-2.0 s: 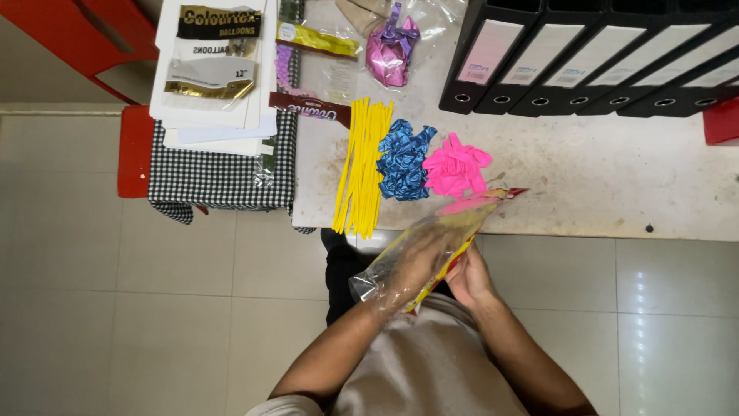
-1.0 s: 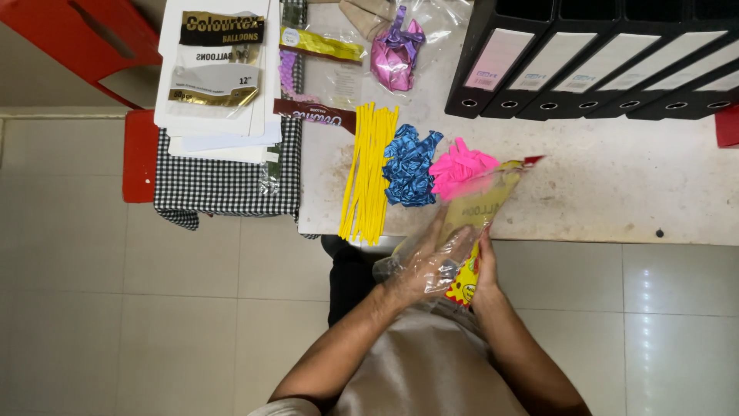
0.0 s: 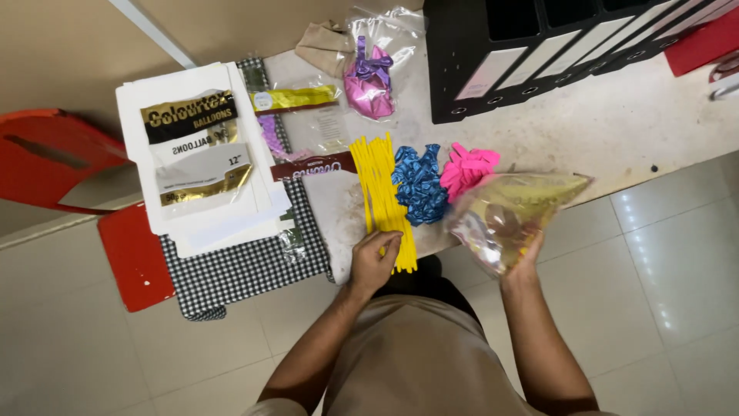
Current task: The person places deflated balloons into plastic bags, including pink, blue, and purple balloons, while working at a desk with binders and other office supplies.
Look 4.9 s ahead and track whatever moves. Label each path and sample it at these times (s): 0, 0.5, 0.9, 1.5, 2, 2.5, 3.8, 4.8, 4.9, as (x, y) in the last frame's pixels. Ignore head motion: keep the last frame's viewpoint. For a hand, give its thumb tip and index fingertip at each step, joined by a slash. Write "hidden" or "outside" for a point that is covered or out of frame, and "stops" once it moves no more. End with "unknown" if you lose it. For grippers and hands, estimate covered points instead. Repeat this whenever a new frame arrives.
yellow printed balloon bag: (510, 217) (527, 236) (514, 222) (600, 193) (602, 165) (601, 154) (547, 185) (614, 167) (620, 158)
handful of pink balloons: hidden hidden hidden (470, 161) (476, 163) (640, 159) (517, 188) (578, 144) (592, 142)
left hand: (397, 239)/(399, 233) (393, 240)/(393, 234) (389, 236)/(389, 229) (479, 179)/(486, 161) (479, 170)/(477, 159) (618, 169)/(633, 151) (530, 178)/(537, 165) (601, 195)/(600, 180) (599, 167)/(599, 160)
right hand: (539, 200)/(504, 188) (536, 215)/(503, 198) (550, 217)/(517, 200) (633, 175)/(585, 161) (640, 157)/(591, 143) (631, 142)/(592, 130) (568, 190)/(510, 186) (616, 158)/(588, 147) (616, 150)/(592, 140)

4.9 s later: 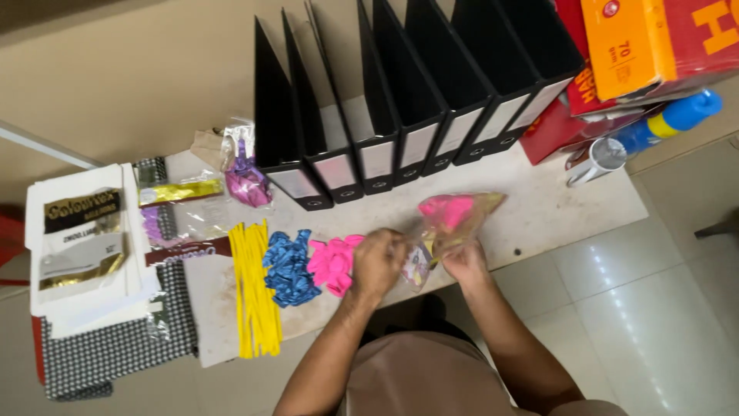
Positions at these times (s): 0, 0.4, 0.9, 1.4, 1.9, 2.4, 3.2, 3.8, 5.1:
yellow printed balloon bag: (450, 229) (475, 215) (469, 257) (442, 257) (451, 225) (450, 245) (430, 236) (443, 223) (467, 229)
handful of pink balloons: (447, 209) (468, 202) (469, 227) (435, 228) (435, 223) (436, 239) hidden hidden hidden
left hand: (406, 245)/(403, 240) (456, 244)/(462, 231) (488, 295)/(490, 225) (447, 250)/(452, 223) (339, 246)/(339, 229) (331, 242)/(340, 237) (396, 263)/(406, 246) (341, 276)/(332, 264) (352, 239)/(354, 236)
right hand: (467, 216)/(449, 207) (482, 214)/(467, 209) (508, 207)/(464, 212) (463, 218)/(441, 220) (475, 219)/(442, 214) (480, 237)/(449, 228) (445, 216)/(408, 221) (461, 204)/(429, 214) (497, 217)/(461, 214)

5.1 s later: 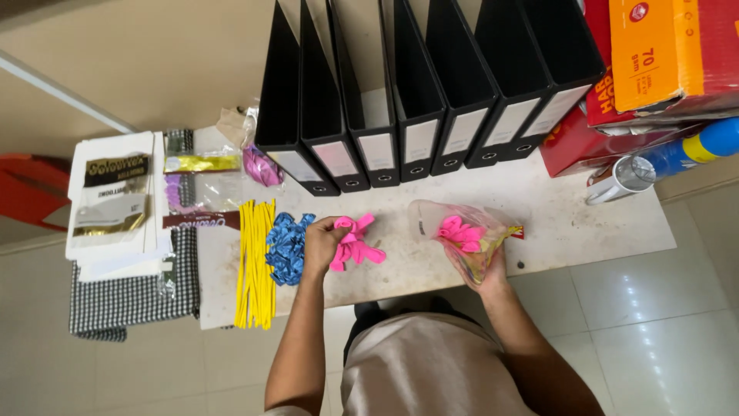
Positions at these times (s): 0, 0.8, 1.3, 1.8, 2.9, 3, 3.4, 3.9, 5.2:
yellow printed balloon bag: (468, 237) (432, 231) (423, 237) (426, 224) (442, 214) (447, 214) (462, 224) (451, 239) (423, 234)
left hand: (348, 227)/(351, 225) (372, 209)/(382, 202) (342, 241)/(336, 228) (342, 232)/(340, 230) (422, 251)/(429, 234) (395, 252)/(401, 238) (341, 248)/(333, 242) (333, 240)/(334, 232) (319, 210)/(325, 203)
right hand: (500, 229)/(464, 221) (460, 228)/(427, 213) (452, 235)/(420, 223) (453, 213)/(421, 212) (466, 197)/(436, 207) (468, 197)/(438, 205) (484, 205)/(459, 207) (476, 231)/(447, 226) (450, 245)/(415, 232)

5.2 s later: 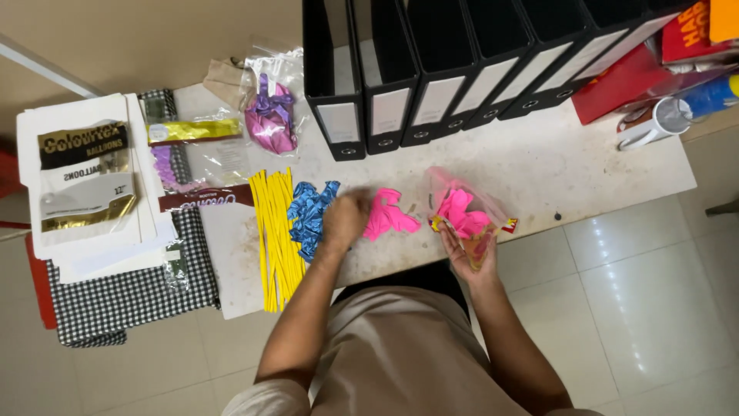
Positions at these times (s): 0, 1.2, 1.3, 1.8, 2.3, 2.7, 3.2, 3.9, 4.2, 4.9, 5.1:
yellow printed balloon bag: (466, 215) (481, 190) (482, 189) (480, 177) (490, 202) (509, 197) (483, 194) (452, 217) (451, 207) (460, 211) (449, 205)
handful of pink balloons: (387, 216) (453, 217) (477, 205) (512, 195) (538, 212) hidden hidden hidden hidden hidden hidden
single pink balloon: hidden hidden hidden (400, 210) (400, 210) (400, 210) (400, 210) hidden hidden (372, 213) (359, 200)
left hand: (364, 199)/(367, 191) (444, 230)/(450, 215) (471, 222)/(475, 208) (500, 216)/(500, 206) (526, 221)/(530, 202) (406, 219)/(408, 217) (390, 247)/(396, 240) (413, 226)/(424, 223) (378, 200)/(394, 189) (368, 215)/(374, 211) (355, 204)/(347, 194)
right hand: (498, 224)/(456, 213) (511, 172)/(470, 175) (509, 170)/(469, 174) (505, 166)/(476, 172) (510, 199)/(481, 201) (528, 202)/(498, 203) (504, 200)/(472, 200) (472, 215)/(443, 204) (477, 214)/(445, 206) (486, 216)/(455, 211) (480, 208)/(449, 206)

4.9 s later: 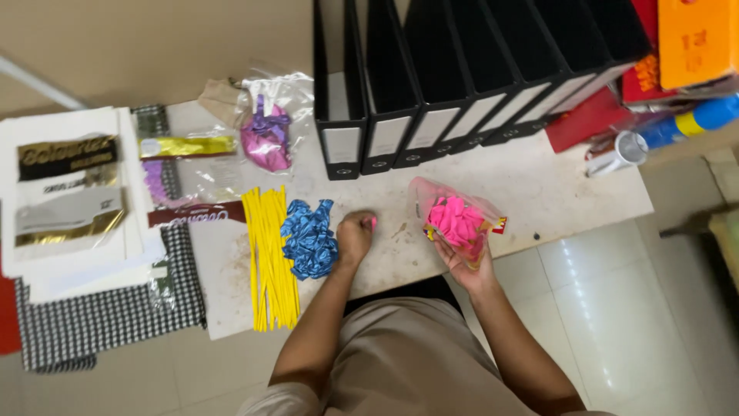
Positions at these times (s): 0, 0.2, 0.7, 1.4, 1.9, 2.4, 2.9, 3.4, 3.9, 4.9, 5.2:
yellow printed balloon bag: (456, 220) (445, 215) (451, 244) (467, 279) (341, 337) (338, 355) (385, 318) (414, 274) (407, 244) (274, 130) (274, 130)
single pink balloon: (372, 221) (372, 205) hidden hidden hidden hidden hidden hidden hidden hidden hidden
clear bag with brown and gold bands: (192, 180) (192, 180) (192, 180) (192, 180) (192, 180) (192, 180) (192, 180) (192, 180) (192, 180) (192, 180) (155, 180)
left hand: (367, 223)/(373, 219) (366, 210)/(359, 200) (440, 284)/(434, 266) (457, 307)/(429, 266) (309, 347)/(306, 332) (292, 358)/(273, 339) (341, 332)/(334, 312) (385, 306)/(386, 294) (376, 306)/(362, 286) (203, 215)/(200, 195) (156, 207)/(157, 198)
right hand: (481, 225)/(451, 220) (475, 218)/(445, 215) (465, 239)/(439, 247) (461, 273)/(439, 283) (374, 322)/(377, 319) (379, 329)/(376, 330) (423, 277)/(413, 279) (454, 265)/(445, 261) (441, 254)/(432, 245) (284, 263)/(282, 255) (264, 254)/(260, 252)

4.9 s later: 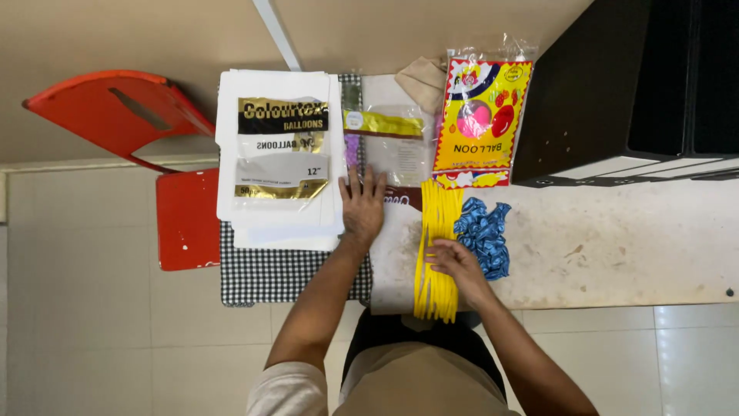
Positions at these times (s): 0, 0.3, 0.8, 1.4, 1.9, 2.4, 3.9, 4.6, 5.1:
clear bag with brown and gold bands: (386, 159) (365, 157) (437, 211) (585, 259) (629, 322) (647, 315) (588, 305) (596, 321) (583, 293)
left hand: (378, 192)/(380, 172) (354, 180)/(355, 172) (403, 246)/(401, 218) (587, 323)/(599, 320) (627, 323)/(634, 295) (596, 311)/(602, 300) (574, 320)/(570, 311) (618, 333)/(648, 295) (573, 324)/(572, 311)
right hand: (441, 252)/(436, 243) (427, 240)/(418, 236) (432, 244)/(425, 234) (577, 288)/(582, 290) (622, 312)/(621, 319) (637, 323)/(639, 324) (620, 339)/(633, 339) (651, 297)/(598, 274) (629, 271)/(584, 253)

